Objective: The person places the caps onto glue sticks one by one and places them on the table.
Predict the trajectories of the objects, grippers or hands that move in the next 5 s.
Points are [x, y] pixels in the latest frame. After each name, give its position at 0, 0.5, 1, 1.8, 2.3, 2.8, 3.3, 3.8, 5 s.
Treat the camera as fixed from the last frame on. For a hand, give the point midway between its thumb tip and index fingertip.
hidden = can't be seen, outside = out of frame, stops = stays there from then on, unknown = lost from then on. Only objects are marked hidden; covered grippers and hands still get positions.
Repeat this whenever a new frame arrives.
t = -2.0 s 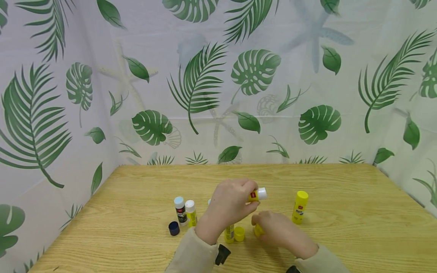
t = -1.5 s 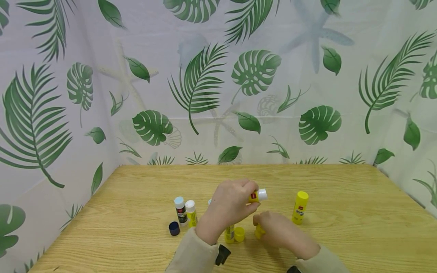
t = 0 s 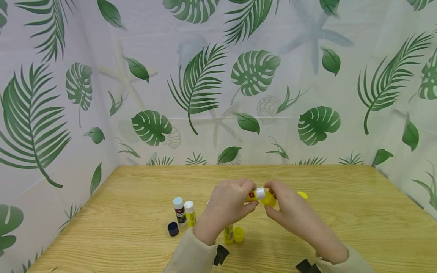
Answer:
yellow glue stick: [252, 196] [252, 196] [255, 196] [254, 194] [254, 193] [255, 193] [256, 193] [260, 193] [272, 198]
yellow glue stick cap: [269, 199] [271, 195] [268, 194] [266, 191] [265, 189] [267, 189] [267, 189] [274, 187] [279, 187]
right hand: [268, 194] [271, 192] [271, 191] [271, 189] [270, 188] [272, 186] [272, 185] [275, 183] [277, 182]

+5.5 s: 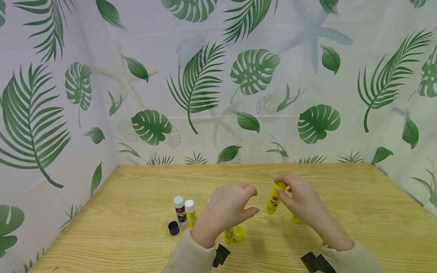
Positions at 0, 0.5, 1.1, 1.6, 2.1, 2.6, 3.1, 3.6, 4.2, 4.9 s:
yellow glue stick: [274, 199] [278, 202] [279, 206] stops
yellow glue stick cap: [279, 187] [281, 190] [281, 193] stops
right hand: [277, 182] [278, 185] [279, 188] stops

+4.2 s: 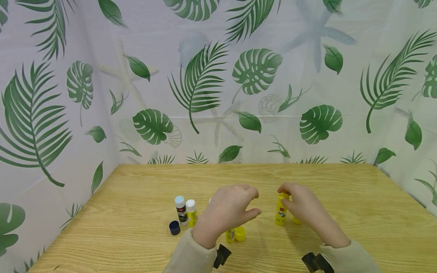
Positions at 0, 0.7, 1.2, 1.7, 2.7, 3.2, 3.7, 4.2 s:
right hand: [281, 192] [282, 191] [282, 189] [278, 190] [271, 198] stops

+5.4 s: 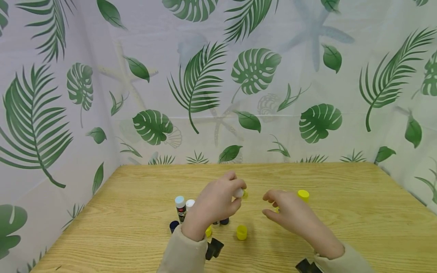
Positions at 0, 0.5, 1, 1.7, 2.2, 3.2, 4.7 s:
yellow glue stick cap: [242, 233] [242, 233] [242, 233] [242, 233] [241, 232] [246, 239] [250, 228]
left hand: [248, 190] [248, 183] [250, 181] [249, 184] [253, 187] stops
right hand: [266, 201] [262, 197] [257, 200] [247, 217] [245, 226] [248, 231] [252, 222]

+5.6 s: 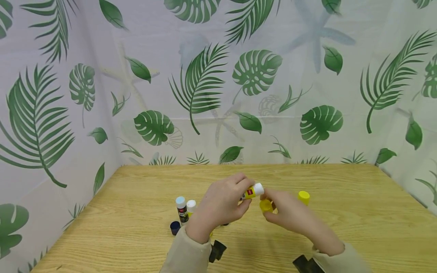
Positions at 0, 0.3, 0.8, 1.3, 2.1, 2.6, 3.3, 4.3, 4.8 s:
yellow glue stick cap: [266, 206] [270, 200] [269, 195] [269, 193] [270, 193] [270, 193] [267, 195] [264, 194] [264, 194]
right hand: [264, 202] [268, 196] [267, 192] [266, 191] [268, 191] [268, 191] [266, 192] stops

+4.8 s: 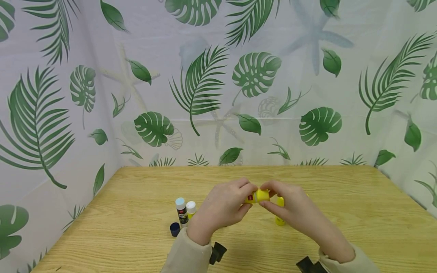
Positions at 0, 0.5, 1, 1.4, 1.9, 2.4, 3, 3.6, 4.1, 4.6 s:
yellow glue stick: [250, 198] [249, 196] [250, 196] [250, 196] [251, 196] [250, 196] [250, 193] [249, 196] [250, 201] [256, 205]
right hand: [263, 193] [265, 191] [265, 192] [264, 191] [264, 191] [264, 191] [263, 182] [259, 183] [258, 186] [259, 190]

